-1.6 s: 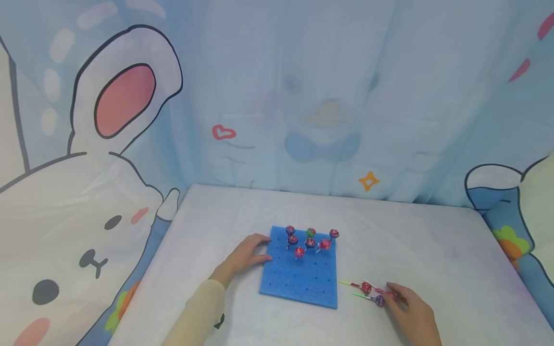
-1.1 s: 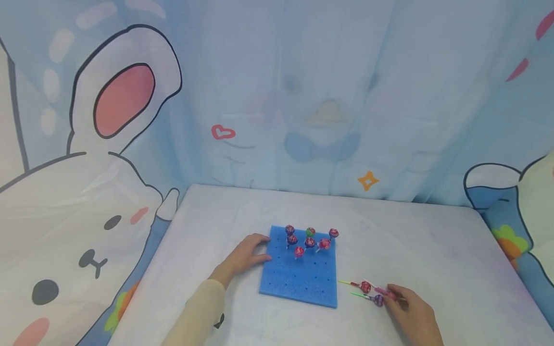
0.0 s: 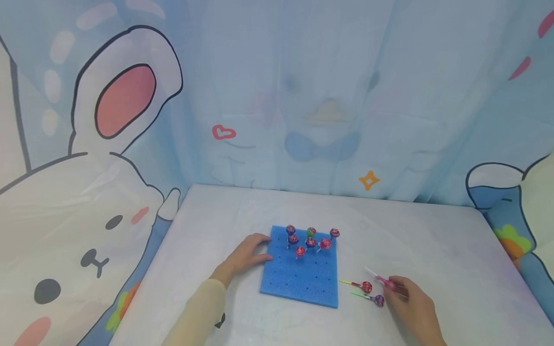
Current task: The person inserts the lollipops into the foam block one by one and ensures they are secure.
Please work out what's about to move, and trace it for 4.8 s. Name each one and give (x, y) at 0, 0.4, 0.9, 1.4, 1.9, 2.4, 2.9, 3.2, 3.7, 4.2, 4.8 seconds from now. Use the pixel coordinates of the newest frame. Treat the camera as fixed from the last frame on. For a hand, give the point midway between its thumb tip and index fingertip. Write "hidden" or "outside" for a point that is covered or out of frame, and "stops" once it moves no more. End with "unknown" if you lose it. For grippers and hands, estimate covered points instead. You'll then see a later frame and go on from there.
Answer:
pink lollipop with white stick: (386, 283) (377, 275) (363, 268) (348, 262) (329, 258) (327, 259) (316, 257) stops
right hand: (399, 282) (390, 273) (377, 263) (363, 258) (345, 255) (342, 254) (328, 252) (328, 253) (329, 253) (332, 253) (357, 260)

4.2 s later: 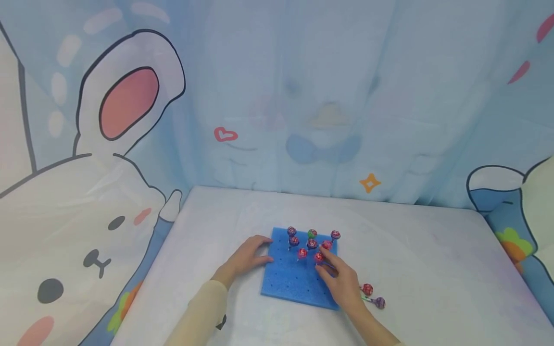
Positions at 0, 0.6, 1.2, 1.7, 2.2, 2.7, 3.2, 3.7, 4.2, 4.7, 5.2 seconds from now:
purple lollipop with green stick: (377, 302) (377, 302) (377, 302) (377, 302) (377, 302) (377, 302) (378, 302) (377, 301) (380, 298) (373, 289) (362, 286)
right hand: (333, 255) (358, 262) (381, 268) (395, 281) (397, 287) (397, 294) (394, 300) (392, 299) (393, 294) (385, 283) (376, 278)

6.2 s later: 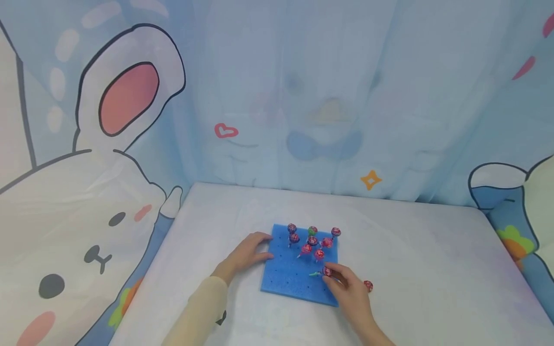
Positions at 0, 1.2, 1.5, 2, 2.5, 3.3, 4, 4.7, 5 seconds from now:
purple lollipop with green stick: (325, 272) (307, 273) (297, 267) stops
right hand: (338, 267) (319, 267) (309, 263) (307, 262) (307, 263) (310, 262) (329, 271) (357, 270) (369, 271)

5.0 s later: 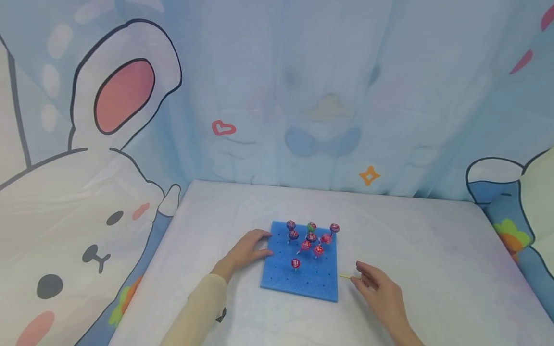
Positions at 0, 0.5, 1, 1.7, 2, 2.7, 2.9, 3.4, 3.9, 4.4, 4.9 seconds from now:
red lollipop with yellow stick: (348, 277) (348, 277) (362, 280) (364, 279) (364, 279) (363, 275) (362, 273) (349, 266) (330, 263) (326, 264) (317, 264)
right hand: (367, 267) (380, 272) (381, 275) (378, 277) (378, 276) (375, 268) (375, 266) (362, 259) (344, 257) (338, 258) (328, 259)

